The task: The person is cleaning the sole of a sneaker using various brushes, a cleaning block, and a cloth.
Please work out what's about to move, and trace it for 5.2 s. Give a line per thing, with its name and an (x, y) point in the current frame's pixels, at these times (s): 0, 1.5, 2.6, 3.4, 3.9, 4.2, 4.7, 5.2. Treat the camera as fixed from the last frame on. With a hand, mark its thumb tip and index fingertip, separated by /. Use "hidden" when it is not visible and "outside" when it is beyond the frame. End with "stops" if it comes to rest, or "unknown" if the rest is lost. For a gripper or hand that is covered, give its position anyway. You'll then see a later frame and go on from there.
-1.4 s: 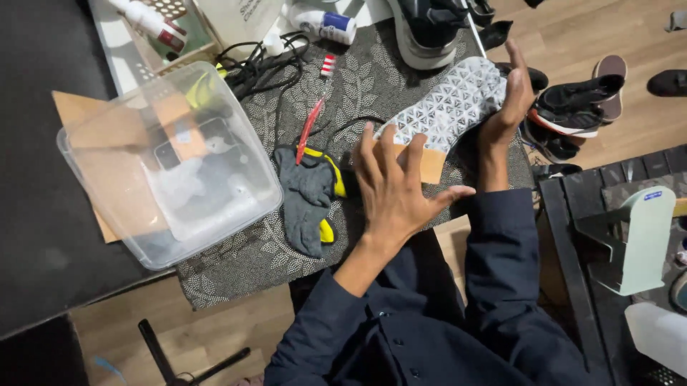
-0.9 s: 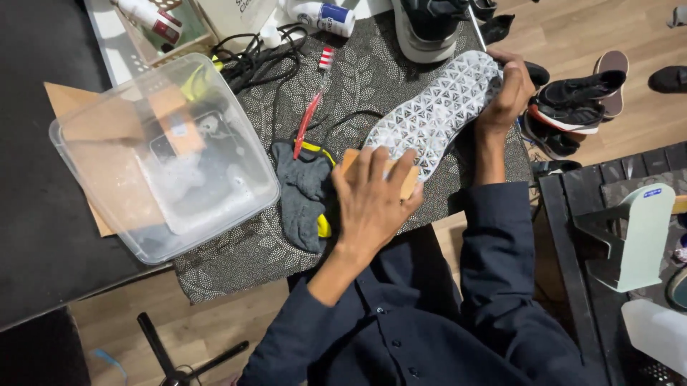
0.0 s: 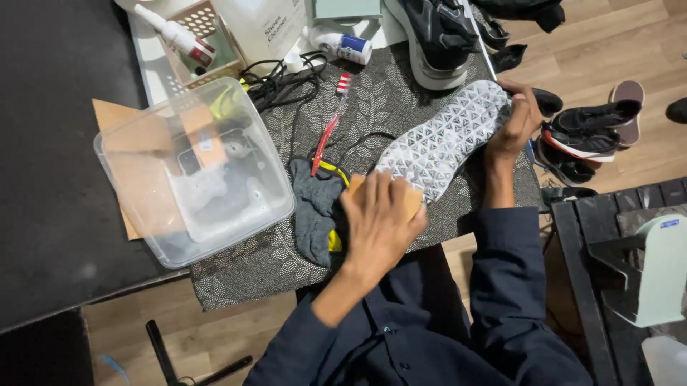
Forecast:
black sneaker with triangle-tread sole: (442, 142) (441, 145) (448, 166) (436, 148) (429, 187) (439, 174) (440, 147) (451, 153)
wooden scrub brush: (386, 196) (388, 202) (458, 124) (387, 215) (480, 106) (506, 88) (389, 199) (434, 128)
left hand: (423, 209)/(404, 187) (407, 217)/(410, 177) (474, 145)/(479, 108) (406, 233)/(401, 191) (502, 124)/(498, 86) (522, 104)/(513, 64) (407, 214)/(402, 177) (451, 138)/(440, 106)
right hand: (521, 98)/(500, 83) (514, 103)/(499, 83) (517, 100)/(497, 84) (511, 103)/(495, 84) (538, 98)/(500, 86) (537, 95)/(504, 98) (526, 100)/(495, 88) (532, 100)/(497, 90)

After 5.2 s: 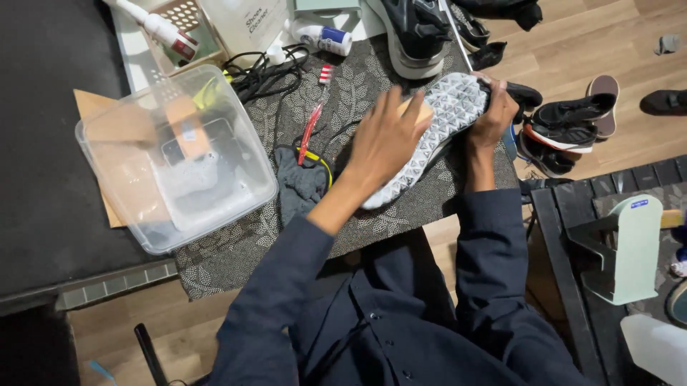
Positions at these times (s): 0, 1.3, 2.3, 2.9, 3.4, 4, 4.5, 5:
black sneaker with triangle-tread sole: (432, 136) (412, 137) (414, 138) (414, 136) (392, 141) (392, 141) (409, 133) (379, 167)
wooden scrub brush: (412, 110) (329, 127) (334, 114) stops
gray and yellow cloth: (301, 184) (301, 184) (312, 193) (333, 179) (423, 93) (543, 103) (478, 87) (441, 127)
left hand: (429, 119)/(418, 89) (296, 107)/(335, 101) (320, 218)/(318, 192) (284, 180)/(294, 171) (415, 154)/(396, 100) (411, 199)/(365, 156) (400, 194)/(340, 155) (398, 228)/(303, 175)
right hand: (504, 81)/(472, 73) (491, 86)/(470, 74) (503, 85)/(480, 64) (496, 81)/(472, 67) (445, 169)/(444, 97) (539, 104)/(578, 68) (491, 97)/(493, 58) (444, 140)/(447, 109)

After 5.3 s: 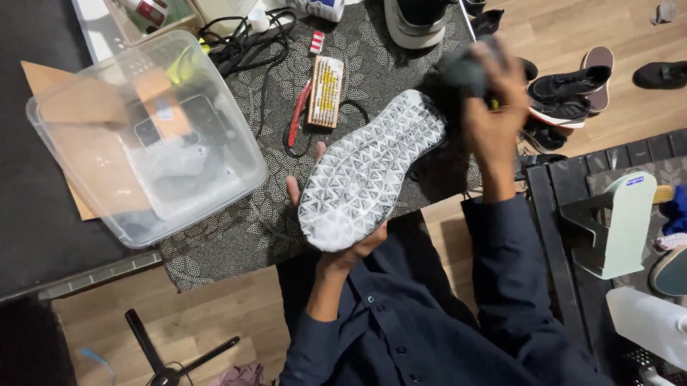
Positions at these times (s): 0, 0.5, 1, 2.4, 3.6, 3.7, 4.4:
black sneaker with triangle-tread sole: (371, 166) (375, 169) (377, 185) (364, 165) (367, 155) stops
gray and yellow cloth: (462, 80) (434, 94) (427, 107) (420, 114) (315, 221) (315, 216) (442, 153)
left hand: (399, 216)/(317, 176) (347, 211)/(313, 197) (343, 214)/(333, 206) (377, 209)/(372, 207) (366, 198)/(353, 203) (367, 196)/(353, 200) (377, 192)/(361, 195)
right hand: (473, 88)/(473, 47) (430, 92)/(427, 77) (402, 145)/(398, 114) (427, 102)/(424, 100) (309, 279)/(272, 264) (317, 271)/(274, 255) (447, 153)/(440, 118)

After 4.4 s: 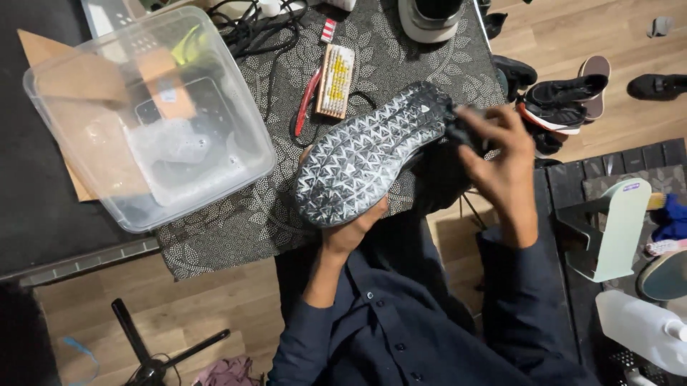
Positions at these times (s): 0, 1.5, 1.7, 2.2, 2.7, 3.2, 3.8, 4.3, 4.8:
gray and yellow cloth: (451, 150) (399, 180) (438, 154) (482, 146) (424, 110) (450, 113) (469, 131) (458, 142) (457, 147)
left hand: (385, 187)/(368, 190) (356, 189)/(364, 176) (357, 189)/(366, 175) (360, 184)/(366, 175) (366, 183)/(370, 174) (374, 185)/(363, 183) (367, 186)/(357, 186) (370, 197)/(385, 182) unknown
right hand: (457, 150)/(452, 114) (397, 192)/(388, 161) (441, 141)/(441, 111) (517, 101)/(552, 68) (450, 149)/(450, 121) (473, 158)/(482, 159) (441, 151)/(428, 120) (434, 140)/(438, 132) (444, 141)/(440, 132)

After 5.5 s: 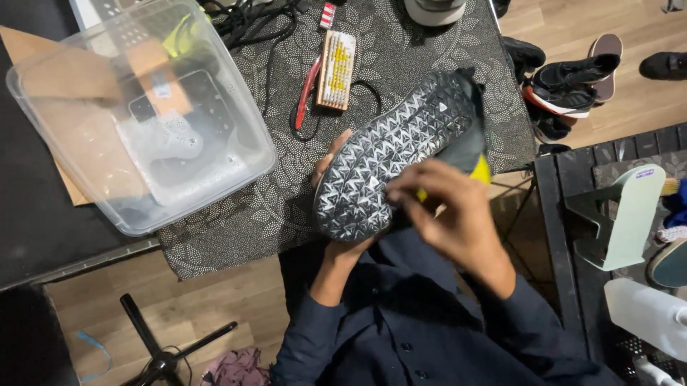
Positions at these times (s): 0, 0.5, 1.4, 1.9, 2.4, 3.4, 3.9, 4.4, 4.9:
gray and yellow cloth: (456, 166) (438, 178) (444, 168) (436, 178) (434, 180) (428, 182) (439, 181) (425, 199) (440, 173)
right hand: (391, 198)/(386, 191) (429, 143)/(427, 137) (392, 193)/(388, 187) (437, 141)/(436, 133) (441, 128)/(438, 120) (407, 138)/(398, 135) (338, 213)/(328, 214) (380, 156)/(377, 151) (426, 130)/(422, 110)

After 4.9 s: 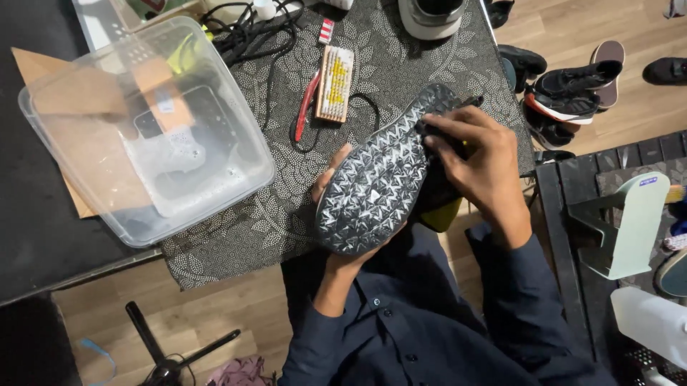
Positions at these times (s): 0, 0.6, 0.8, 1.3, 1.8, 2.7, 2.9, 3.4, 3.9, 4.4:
black sneaker with triangle-tread sole: (386, 172) (385, 173) (387, 171) (392, 182) (389, 172) (399, 180) (396, 180) (395, 162) (400, 153) (383, 190)
gray and yellow cloth: (440, 182) (441, 183) (442, 184) (440, 193) (419, 208) (454, 182) (446, 191) (440, 191) (430, 201) (408, 181)
left hand: (377, 198)/(379, 183) (381, 195)/(381, 178) (382, 195)/(381, 179) (386, 194)/(382, 177) (384, 192)/(376, 176) (385, 191)/(372, 176) (386, 191)/(371, 175) (388, 192)/(370, 176) (390, 190)/(369, 173) (391, 197)/(365, 179)
right hand: (425, 141)/(421, 121) (432, 124)/(421, 113) (422, 128)/(416, 116) (424, 140)/(416, 126) (397, 176)/(383, 174) (459, 109)/(463, 101) (430, 117)/(431, 107) (375, 187)/(370, 190) (337, 220)/(328, 217) (379, 154)/(373, 153)

